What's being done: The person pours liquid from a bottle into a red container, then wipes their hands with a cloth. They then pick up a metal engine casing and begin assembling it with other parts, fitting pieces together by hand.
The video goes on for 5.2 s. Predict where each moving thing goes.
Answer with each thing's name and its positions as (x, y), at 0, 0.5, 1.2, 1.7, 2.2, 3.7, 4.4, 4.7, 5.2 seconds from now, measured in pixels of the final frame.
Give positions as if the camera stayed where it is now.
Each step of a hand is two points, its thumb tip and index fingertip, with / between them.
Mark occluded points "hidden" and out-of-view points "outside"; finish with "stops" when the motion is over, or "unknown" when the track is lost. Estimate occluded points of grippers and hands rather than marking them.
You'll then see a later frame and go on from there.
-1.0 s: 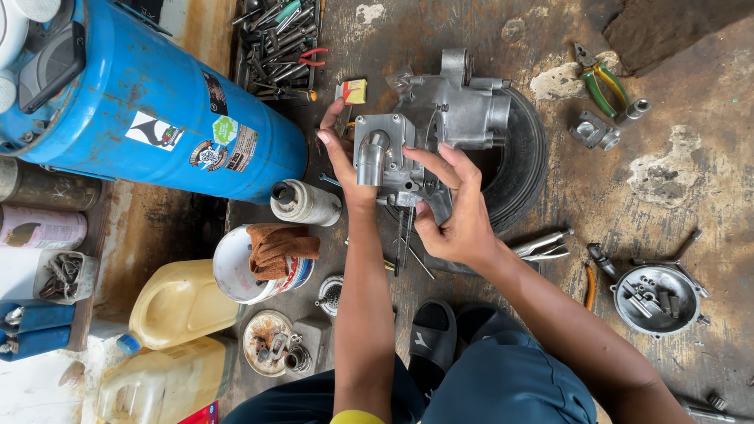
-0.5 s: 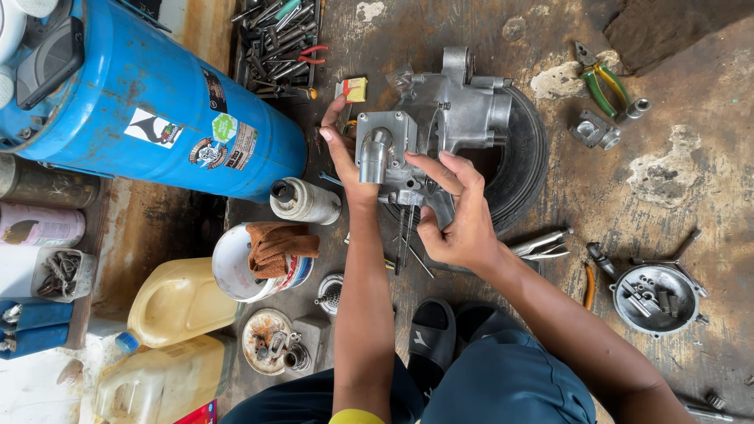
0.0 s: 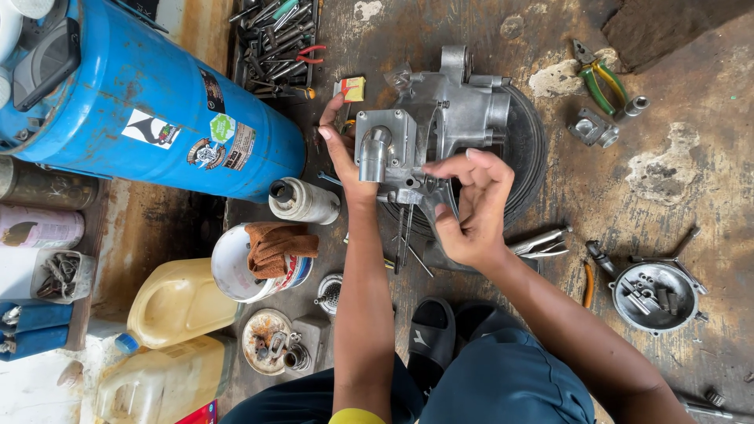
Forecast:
left hand: (323, 131)/(341, 98) (322, 130)/(337, 95) (317, 135)/(339, 101) (319, 135)/(341, 102) (319, 135)/(340, 102) (321, 135)/(343, 101) (319, 137)/(337, 101) (320, 135)/(338, 100) (291, 137)/(338, 98)
right hand: (438, 203)/(469, 152) (424, 197)/(445, 149) (436, 190)/(474, 147) (437, 185)/(483, 142) (418, 196)/(447, 153) (422, 170)/(453, 141) (415, 197)/(439, 166) (428, 201)/(477, 167) (417, 121)/(464, 99)

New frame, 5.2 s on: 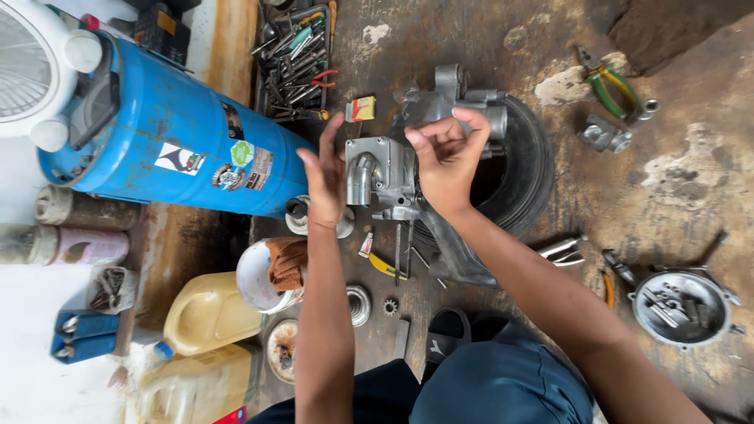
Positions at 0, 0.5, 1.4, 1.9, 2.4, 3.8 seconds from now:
silver metal engine casing with curved intake pipe: (429, 157) (415, 158) (409, 160) stops
left hand: (295, 153)/(340, 115) (350, 213)/(344, 152) (337, 188)/(344, 155) (349, 206)/(344, 157) (339, 185)/(333, 152) (347, 187)/(326, 151)
right hand: (415, 132)/(457, 110) (370, 151)/(404, 126) (367, 153)/(400, 127) (367, 154)/(402, 128) (367, 154)/(399, 126) (373, 153)/(409, 123)

